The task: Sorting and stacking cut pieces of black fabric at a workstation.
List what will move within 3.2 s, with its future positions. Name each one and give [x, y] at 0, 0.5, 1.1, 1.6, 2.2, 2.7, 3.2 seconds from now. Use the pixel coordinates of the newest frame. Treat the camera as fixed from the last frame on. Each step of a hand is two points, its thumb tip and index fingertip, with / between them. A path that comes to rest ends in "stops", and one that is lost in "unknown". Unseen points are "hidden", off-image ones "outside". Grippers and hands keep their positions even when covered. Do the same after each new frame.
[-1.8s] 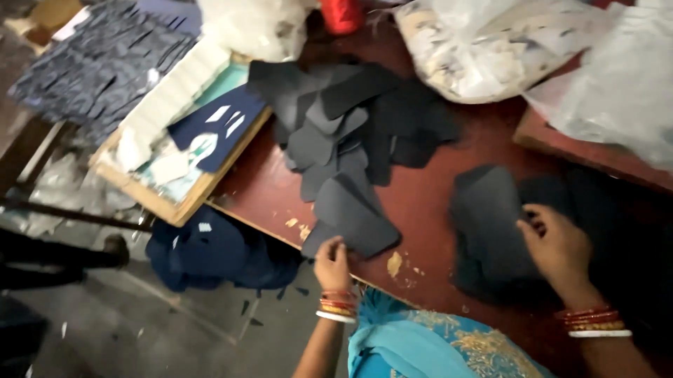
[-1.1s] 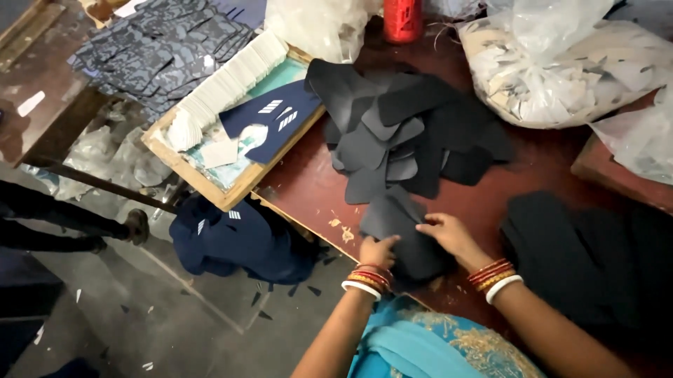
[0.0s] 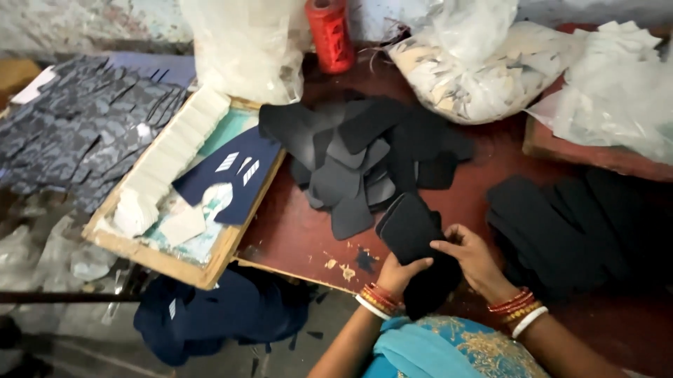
bunch of black fabric pieces: [419, 247] [435, 241] [434, 232] [466, 236] [501, 243] [484, 247] [493, 250]
black fabric piece: hidden hidden [535, 213] [571, 210] [571, 210] [571, 210] hidden
black fabric piece: hidden hidden hidden hidden [535, 244] [631, 183] [632, 211]
left hand: [428, 262]/[423, 243] [422, 247]/[437, 243] [421, 233]/[431, 220] [463, 241]/[460, 222] [497, 248]/[502, 234] [470, 253]/[477, 232] [480, 252]/[485, 238]
right hand: [436, 244]/[442, 236] [451, 243]/[463, 222] [541, 227]/[575, 205] [547, 235]/[553, 224] [545, 248]/[548, 242] [625, 207]/[640, 202] [513, 241]/[520, 235]

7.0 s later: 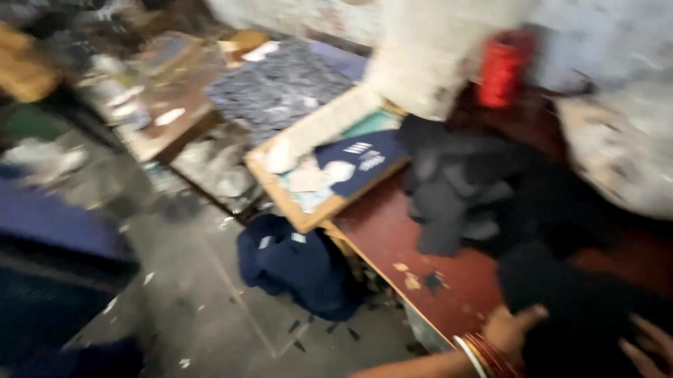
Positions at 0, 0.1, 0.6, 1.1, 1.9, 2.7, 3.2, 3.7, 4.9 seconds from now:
bunch of black fabric pieces: [552, 305] [544, 314] [550, 330] [562, 347] [564, 348] [630, 359] hidden hidden [644, 355]
left hand: [545, 311]/[548, 308] [536, 312]/[535, 305] [545, 333]/[549, 324] [562, 347]/[561, 344] [538, 324]/[559, 324] [510, 303]/[503, 277] [493, 211]/[505, 173] [480, 236]/[503, 219] [436, 277]/[429, 269]

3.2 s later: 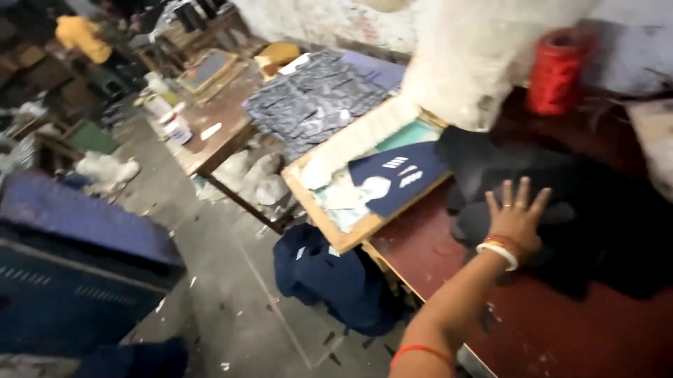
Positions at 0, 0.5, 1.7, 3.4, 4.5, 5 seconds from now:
small stack of black fabric pieces: hidden hidden [523, 328] [599, 352] outside outside
left hand: [533, 229]/[545, 188] [519, 257]/[545, 239] [471, 302]/[463, 293] [597, 349]/[616, 342] outside [588, 360]/[602, 360]

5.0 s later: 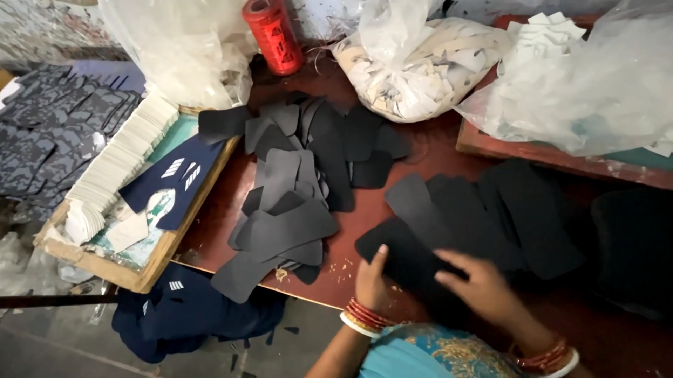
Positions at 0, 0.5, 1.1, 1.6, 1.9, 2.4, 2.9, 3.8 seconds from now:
small stack of black fabric pieces: [410, 262] [450, 225] [415, 230] [415, 230] [415, 230] hidden hidden hidden
black fabric piece: [294, 228] [294, 228] [294, 228] [312, 223] [373, 253] [490, 217] hidden hidden
left hand: [381, 248]/[391, 241] [373, 261]/[379, 259] [338, 250]/[340, 246] [285, 233]/[268, 210] [344, 250]/[335, 213] [248, 246]/[232, 241] [317, 235]/[290, 212] [302, 244]/[296, 230]
right hand: [445, 275]/[444, 250] [448, 245]/[454, 223] [430, 209]/[422, 197] [478, 265]/[465, 251] [386, 257]/[382, 227] [495, 224]/[508, 214] [402, 239]/[400, 221] [490, 218]/[501, 205]

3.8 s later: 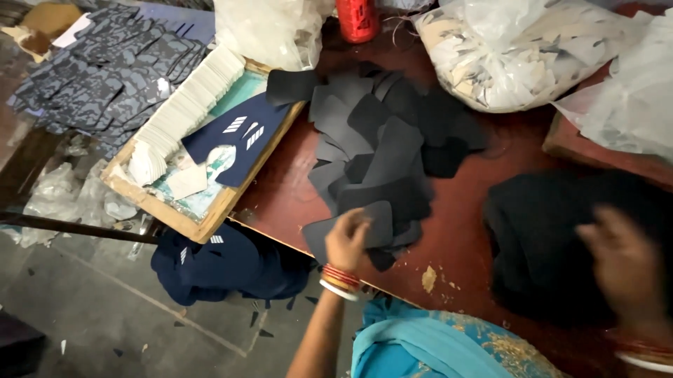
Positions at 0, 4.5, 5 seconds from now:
left hand: [365, 225]/[360, 210] [424, 240]/[430, 226] [430, 233]/[412, 214]

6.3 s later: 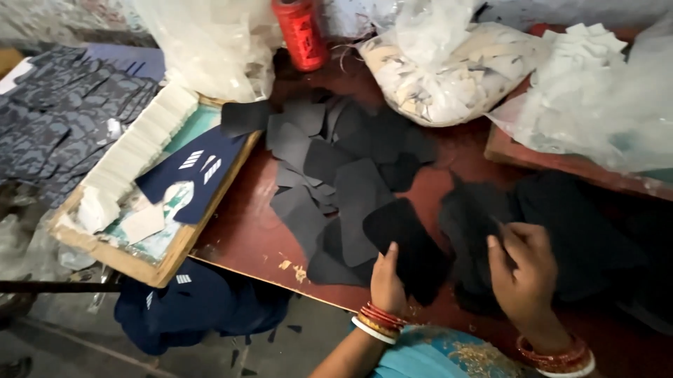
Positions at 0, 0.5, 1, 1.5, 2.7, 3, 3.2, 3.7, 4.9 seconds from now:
bundle of black fabric pieces: [408, 247] [442, 258] [429, 259] [542, 213] [572, 224] stops
black fabric piece: hidden hidden hidden hidden [358, 249] [358, 249] [368, 256] [409, 279] [398, 248]
left hand: [396, 247]/[410, 245] [406, 251]/[426, 236] [404, 253]/[422, 240] [375, 248]/[369, 234] [414, 290]/[412, 280] [329, 235]/[313, 223] [342, 248]/[322, 229] [371, 241]/[377, 229] [356, 224]/[356, 225]
right hand: [479, 244]/[484, 246] [467, 264]/[476, 238] [492, 259]/[496, 236] [564, 235]/[583, 221] [443, 294]/[425, 269] [514, 250]/[523, 223] [494, 246]/[499, 222] [425, 265]/[424, 253] [435, 254]/[424, 244]

